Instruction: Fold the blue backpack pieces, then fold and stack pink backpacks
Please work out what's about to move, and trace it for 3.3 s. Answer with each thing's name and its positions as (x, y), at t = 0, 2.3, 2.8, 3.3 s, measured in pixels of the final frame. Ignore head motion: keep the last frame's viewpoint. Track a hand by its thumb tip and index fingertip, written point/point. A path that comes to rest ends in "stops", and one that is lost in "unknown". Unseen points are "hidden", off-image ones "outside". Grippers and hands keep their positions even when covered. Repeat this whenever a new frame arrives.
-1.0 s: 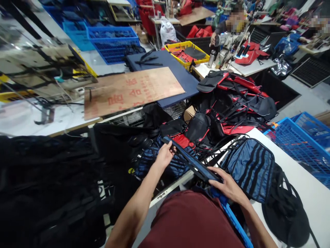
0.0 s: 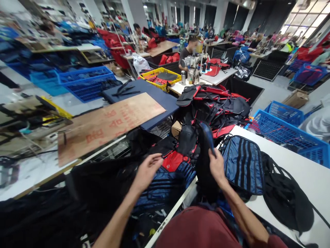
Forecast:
blue backpack piece with black stripes: (206, 162) (218, 177) (193, 173) (216, 171)
left hand: (164, 158)/(162, 155) (176, 183)/(175, 179) (179, 168)/(187, 171) (191, 177)/(186, 172)
right hand: (209, 150)/(207, 153) (267, 161)/(261, 156) (228, 191)/(222, 184) (263, 175)/(258, 179)

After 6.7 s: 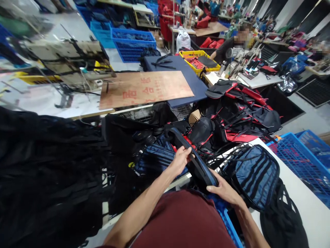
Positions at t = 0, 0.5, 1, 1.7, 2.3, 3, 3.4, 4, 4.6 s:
blue backpack piece with black stripes: (193, 162) (203, 151) (225, 146) (210, 155) (192, 166) (205, 165) (227, 178) (221, 165) (229, 173)
left hand: (195, 147)/(191, 149) (190, 156)/(188, 150) (153, 141)/(146, 135) unknown
right hand: (204, 182)/(202, 168) (223, 163)/(220, 159) (242, 155)/(237, 153) (213, 168)/(213, 153) (216, 185)/(216, 181) (220, 168)/(215, 159) (287, 169)/(276, 164) (245, 185)/(242, 180) (274, 196)/(264, 190)

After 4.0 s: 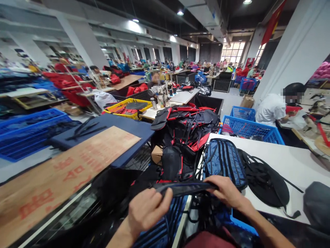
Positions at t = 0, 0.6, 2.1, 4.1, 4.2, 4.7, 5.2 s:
blue backpack piece with black stripes: (185, 189) (197, 187) (227, 163) stops
blue backpack piece with black stripes: (180, 208) (180, 208) (180, 208) (178, 198) (180, 201) (177, 187) (169, 207)
left hand: (158, 193)/(168, 191) (171, 187)/(169, 190) (169, 227)/(169, 231) (176, 237)/(183, 213) (176, 240)/(184, 217) (167, 207)/(169, 201) (155, 193)/(159, 198)
right hand: (209, 188)/(206, 185) (224, 178)/(220, 178) (218, 168)/(223, 159) unknown

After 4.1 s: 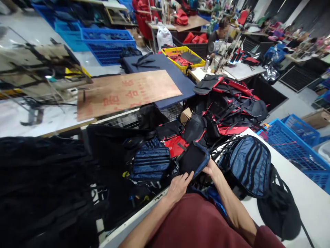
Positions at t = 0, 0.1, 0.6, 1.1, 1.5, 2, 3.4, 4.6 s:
blue backpack piece with black stripes: (194, 160) (195, 163) (200, 152) (190, 162) (191, 167) (226, 157) (188, 157) (205, 156)
left hand: (182, 182)/(194, 172) (181, 184)/(193, 176) (187, 162)/(188, 157) (186, 146)/(184, 151) (196, 148)/(195, 150) unknown

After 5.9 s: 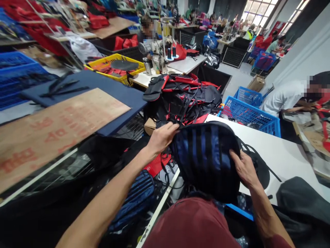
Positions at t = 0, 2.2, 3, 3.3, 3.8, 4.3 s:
blue backpack piece with black stripes: (207, 160) (220, 145) stops
blue backpack piece with black stripes: (135, 200) (120, 197) (106, 180) (126, 188) (126, 199) (135, 194)
left hand: (179, 132)/(180, 131) (131, 195)/(129, 197) (71, 182)/(93, 173) (149, 196)/(148, 192) (131, 176)/(136, 175) (157, 193)/(160, 191)
right hand: (231, 149)/(228, 153) (186, 151)/(189, 149) (145, 175)/(150, 177) (146, 154)/(156, 159) (148, 189)/(153, 191) (153, 182)/(162, 189)

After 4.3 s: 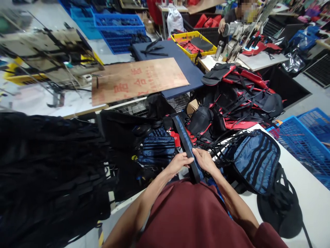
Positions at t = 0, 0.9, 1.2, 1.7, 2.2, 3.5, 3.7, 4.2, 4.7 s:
blue backpack piece with black stripes: (187, 148) (214, 143) (202, 127) (181, 152) (181, 141) (212, 158) (221, 159) (209, 154) (220, 157)
left hand: (195, 159)/(193, 158) (124, 132)/(116, 131) (176, 125)/(178, 126) (190, 168)/(190, 164) (157, 136)/(160, 139) (178, 158)/(174, 154) (172, 166)/(172, 161) (181, 132)/(187, 130) (195, 146)/(193, 143)
right hand: (192, 149)/(195, 159) (240, 125)/(235, 129) (198, 142)/(197, 138) (198, 157)/(198, 144) (200, 153)/(203, 152) (256, 137)/(253, 128) (278, 139)/(275, 133) (237, 166)/(234, 160) (258, 165)/(248, 163)

